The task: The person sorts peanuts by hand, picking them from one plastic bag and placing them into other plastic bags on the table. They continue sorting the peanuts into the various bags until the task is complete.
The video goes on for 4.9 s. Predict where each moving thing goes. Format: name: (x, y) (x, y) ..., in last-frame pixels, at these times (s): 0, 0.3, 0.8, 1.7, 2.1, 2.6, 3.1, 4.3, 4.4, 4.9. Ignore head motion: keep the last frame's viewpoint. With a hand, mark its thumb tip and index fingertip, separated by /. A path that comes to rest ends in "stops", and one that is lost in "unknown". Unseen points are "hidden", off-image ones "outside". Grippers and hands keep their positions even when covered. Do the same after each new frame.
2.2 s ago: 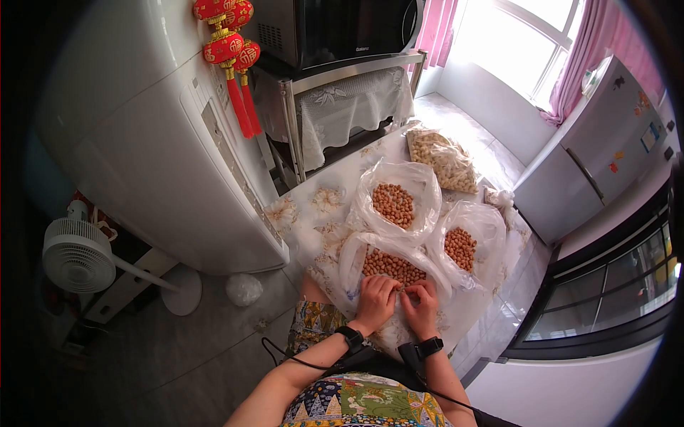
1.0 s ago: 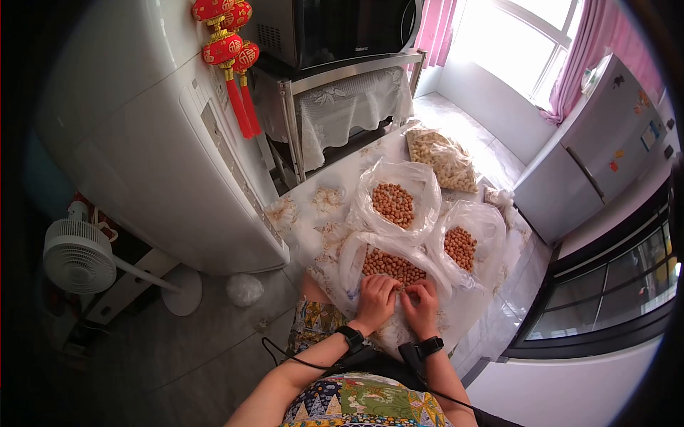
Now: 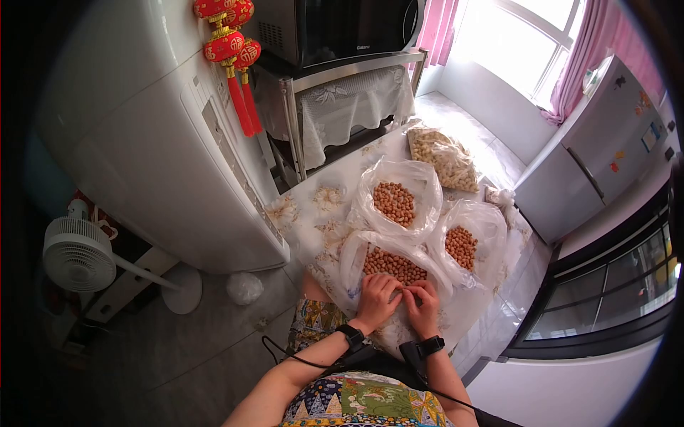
peanut: (403, 287) (404, 287) (402, 289) (404, 290) (408, 289) (412, 221) hidden hidden hidden hidden
left hand: (401, 296)/(399, 287) (401, 294)/(399, 286) (400, 294)/(399, 288) (404, 293)/(399, 289) (401, 289)/(397, 285) (397, 288)/(395, 283) (382, 282)/(385, 276) (400, 288)/(397, 284) stops
right hand: (405, 291)/(407, 288) (405, 293)/(406, 289) (401, 294)/(405, 290) (403, 296)/(408, 291) (409, 292)/(413, 288) (413, 228)/(418, 221) (397, 291)/(399, 286) stops

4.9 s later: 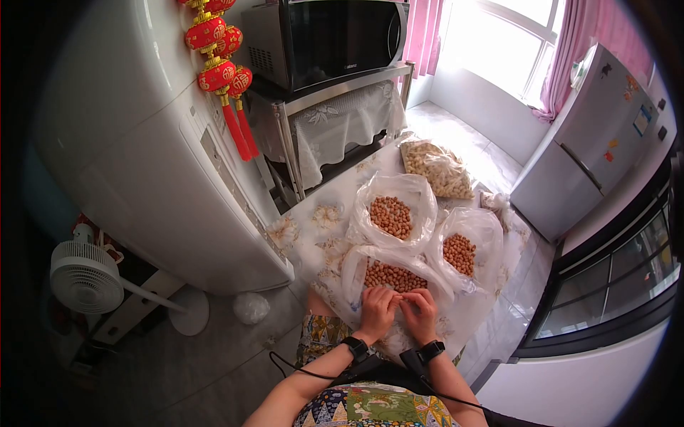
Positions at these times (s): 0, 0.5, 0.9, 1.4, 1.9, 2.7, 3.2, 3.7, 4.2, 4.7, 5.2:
peanut: (401, 296) (401, 296) (403, 297) (403, 300) (420, 289) hidden hidden hidden hidden hidden hidden
right hand: (402, 302)/(404, 295) (401, 303)/(403, 296) (402, 303)/(404, 297) (402, 303)/(406, 300) (424, 290)/(430, 287) (402, 303)/(404, 296) stops

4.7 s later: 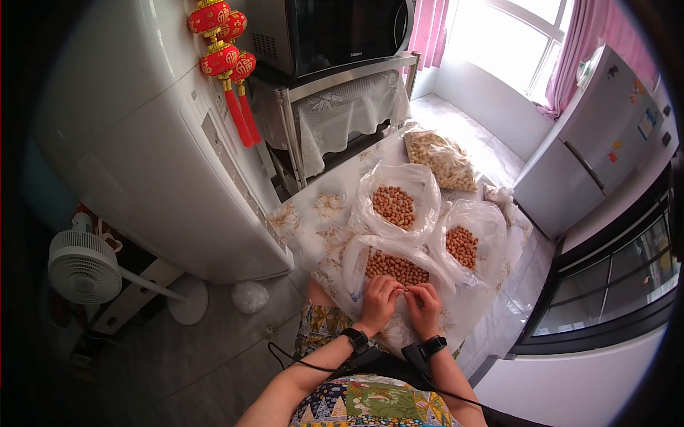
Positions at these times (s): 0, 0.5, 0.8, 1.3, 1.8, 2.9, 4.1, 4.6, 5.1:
peanut: (404, 289) (404, 289) (404, 288) (414, 266) hidden hidden hidden hidden hidden
left hand: (402, 289)/(399, 286) (404, 289)/(397, 288) (403, 289)/(397, 288) (394, 289)/(391, 288) (384, 284)/(382, 283) (389, 289)/(390, 281) (398, 285)/(395, 283) (399, 286)/(397, 282) (398, 284)/(391, 283)
right hand: (406, 293)/(409, 288) (404, 294)/(406, 288) (404, 295)/(406, 288) (411, 271)/(415, 264) (407, 269)/(407, 265) (402, 285)/(405, 280) stops

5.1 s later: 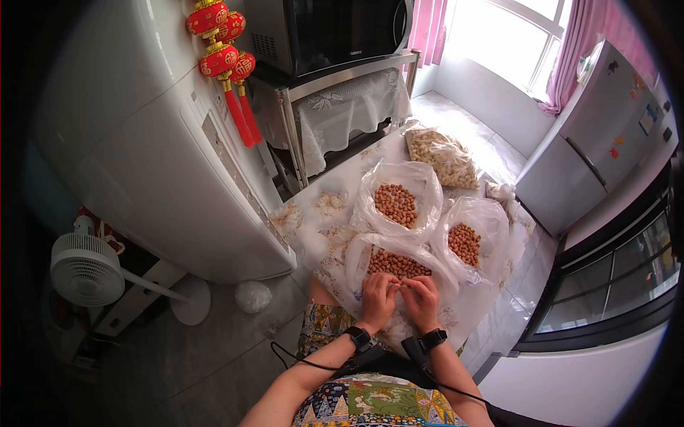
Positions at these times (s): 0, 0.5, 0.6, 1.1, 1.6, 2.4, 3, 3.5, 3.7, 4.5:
peanut: (401, 283) (401, 282) (401, 282) (396, 285) (402, 228) hidden hidden hidden hidden hidden
left hand: (401, 282)/(394, 282) (402, 283)/(397, 281) (403, 283)/(397, 281) (397, 285)/(393, 283) (399, 229)/(394, 227) (383, 286)/(382, 280) (385, 285)/(382, 281) (385, 281)/(382, 278) (393, 277)/(389, 275) (397, 280)/(394, 278)

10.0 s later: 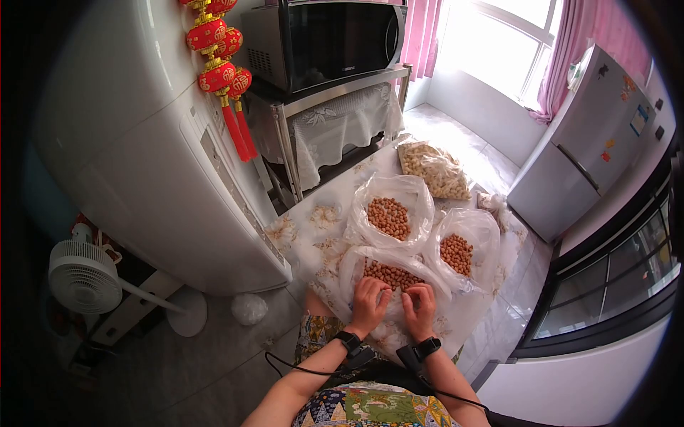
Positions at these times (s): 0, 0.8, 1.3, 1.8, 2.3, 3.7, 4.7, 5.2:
peanut: (404, 292) (445, 270) hidden hidden hidden hidden hidden hidden
right hand: (404, 295)/(408, 293) (443, 276)/(447, 268) (405, 296)/(407, 291) (395, 299)/(397, 292) (395, 299)/(398, 291) (399, 298)/(402, 297) unknown

